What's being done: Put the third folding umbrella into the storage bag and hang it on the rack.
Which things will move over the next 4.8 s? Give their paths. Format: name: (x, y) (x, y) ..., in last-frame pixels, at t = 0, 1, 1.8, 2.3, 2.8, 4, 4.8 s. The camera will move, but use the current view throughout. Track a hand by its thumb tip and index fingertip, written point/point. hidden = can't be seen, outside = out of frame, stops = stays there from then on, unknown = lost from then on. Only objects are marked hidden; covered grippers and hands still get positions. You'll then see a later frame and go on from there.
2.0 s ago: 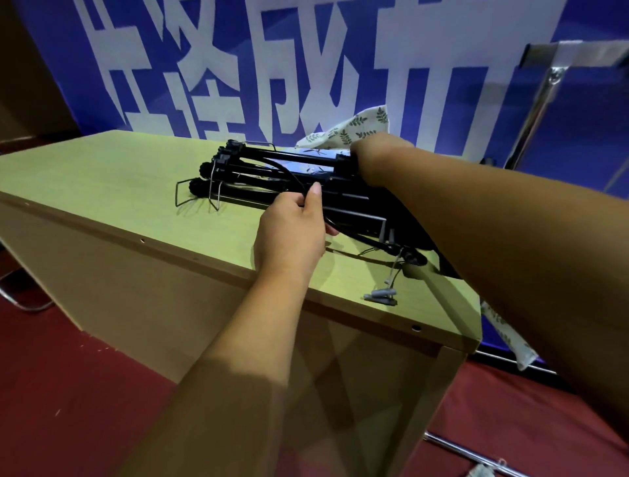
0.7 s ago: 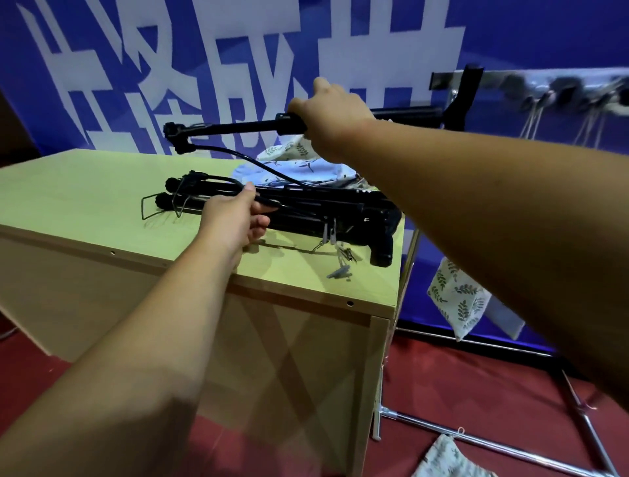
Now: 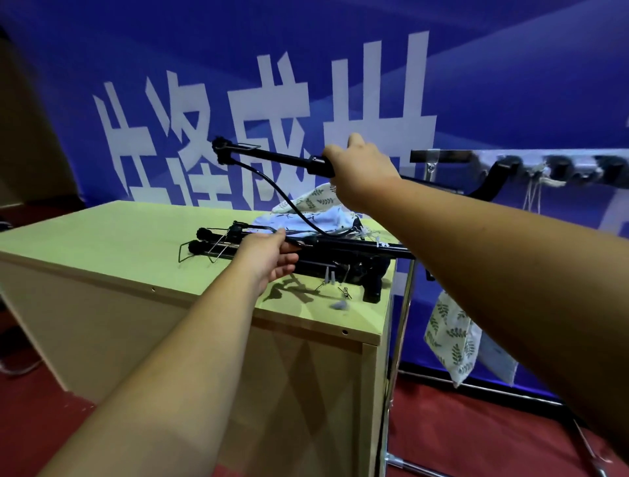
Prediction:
black hand pump with hose: (354, 172) (410, 151) (519, 188) (549, 356) (535, 452) (517, 443) (516, 460)
black hand pump with hose: (322, 245) (337, 248) (321, 243) (321, 243) (321, 243) (321, 243) hidden
left hand: (283, 231)/(288, 239) (315, 218)/(314, 216) (433, 157)/(452, 156) (514, 320)/(517, 347) (496, 410)/(488, 431) (482, 459)/(483, 475) (473, 390)/(458, 352)
right hand: (341, 174)/(331, 154) (393, 151)/(405, 139) (490, 169)/(514, 159) (513, 341)/(519, 341) (500, 431)/(514, 433) (500, 394)/(499, 408) (475, 438)/(484, 438)

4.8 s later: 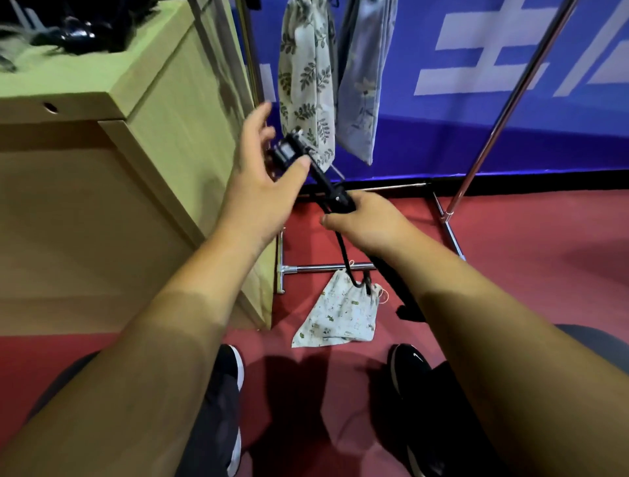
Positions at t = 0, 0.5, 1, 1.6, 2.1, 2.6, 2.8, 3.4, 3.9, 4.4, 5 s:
black hand pump with hose: (356, 224) (351, 237) (353, 247) (342, 198) (368, 161) (363, 163) (361, 166) (358, 158) (356, 164) (357, 166) (394, 239)
left hand: (304, 161)/(281, 115) (300, 166)/(299, 159) (325, 181)/(321, 165) (313, 167)/(317, 184) (325, 227)/(331, 227) (309, 221)/(319, 212) (313, 246)/(321, 224) (332, 263)/(327, 243) (344, 278)/(343, 265) (366, 272)/(357, 254) (332, 288)/(335, 272)
right hand: (321, 219)/(333, 216) (331, 238)/(332, 235) (315, 227)/(327, 231) (322, 201)/(325, 206) (347, 159)/(352, 163) (347, 196)/(353, 171) (336, 196)/(349, 185) (338, 175)/(343, 170) (328, 192)/(338, 182) (338, 191)/(341, 190) (365, 256)/(361, 227)

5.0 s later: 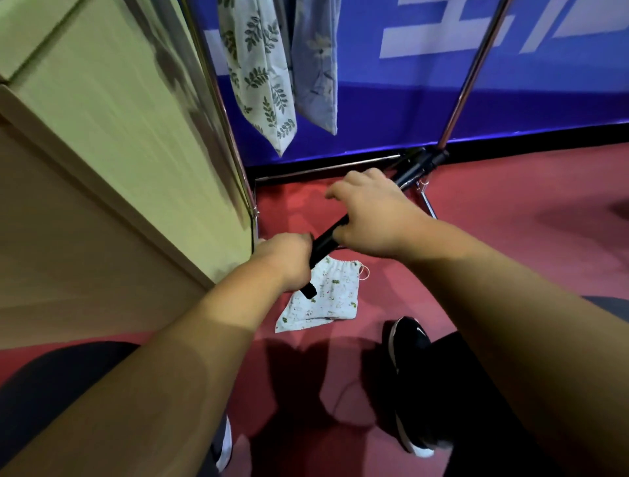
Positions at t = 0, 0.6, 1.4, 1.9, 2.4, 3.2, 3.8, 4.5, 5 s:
black hand pump with hose: (364, 211) (389, 268) (405, 292) (396, 269) (367, 241) (327, 224) (341, 222) (329, 261) (310, 236)
white drawstring bag with small cartoon print: (324, 294) (324, 294) (325, 295) (293, 279) (258, 240) (268, 245) (290, 256) (274, 267) (264, 255)
left hand: (304, 268)/(306, 252) (343, 297)/(330, 290) (309, 283)/(312, 282) (301, 250)/(291, 258) (248, 211)/(261, 196) (273, 225)/(270, 192) (272, 178)/(283, 176) (263, 158)/(275, 166) (249, 198)/(250, 163)
right hand: (333, 231)/(328, 201) (363, 288)/(365, 288) (394, 304)/(391, 304) (399, 280)/(389, 280) (368, 264)/(344, 256) (280, 208)/(284, 203) (297, 190)/(305, 187) (263, 217)/(281, 233) (279, 215)/(288, 216)

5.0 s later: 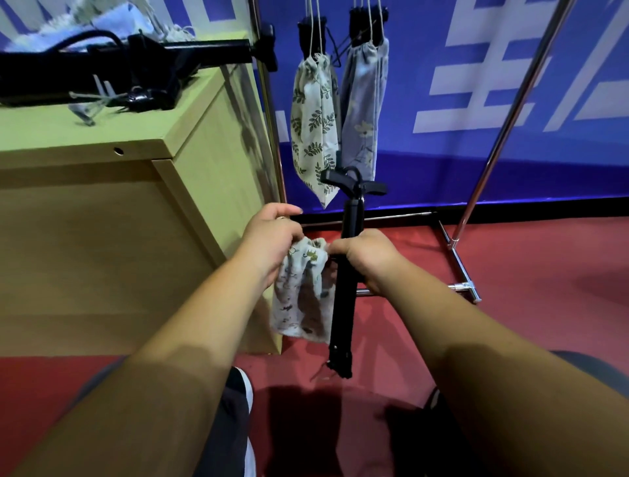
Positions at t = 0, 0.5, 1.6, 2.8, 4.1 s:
black hand pump with hose: (347, 275) (355, 250) (407, 289) (414, 289) (415, 299)
white drawstring bag with small cartoon print: (305, 290) (324, 274) (308, 276) (300, 282) (344, 252)
left hand: (301, 240)/(305, 213) (301, 293)/(298, 295) (281, 252)/(299, 230) (288, 246)/(303, 232) (319, 263)/(353, 246)
right hand: (323, 256)/(331, 257) (339, 233)/(347, 230) (364, 270)/(366, 263) (383, 276)/(384, 275) (358, 270)/(369, 273)

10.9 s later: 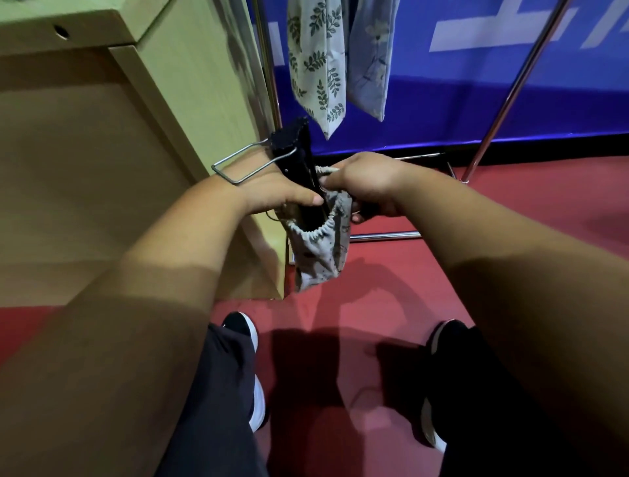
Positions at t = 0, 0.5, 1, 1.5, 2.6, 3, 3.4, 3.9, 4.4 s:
black hand pump with hose: (305, 187) (313, 224) (339, 196) (337, 207) (340, 208) (342, 209) (332, 197) (340, 181) (325, 189)
white drawstring bag with small cartoon print: (319, 241) (325, 276) (329, 250) (324, 264) (322, 245) (342, 239) (323, 238) (328, 234) (311, 239)
left hand: (327, 206)/(318, 185) (292, 232)/(275, 236) (306, 217)/(296, 215) (308, 174)/(292, 191) (312, 119)/(314, 138) (320, 105)/(326, 138) (326, 81)/(313, 132) (287, 51)/(317, 138) (329, 100)/(300, 179)
right hand: (322, 184)/(320, 189) (341, 218)/(310, 214) (317, 206)/(340, 202) (326, 229)/(345, 225) (370, 206)/(358, 208) (350, 194)/(348, 189) (337, 168)/(339, 154) (365, 102)/(350, 132) (406, 105)/(388, 135)

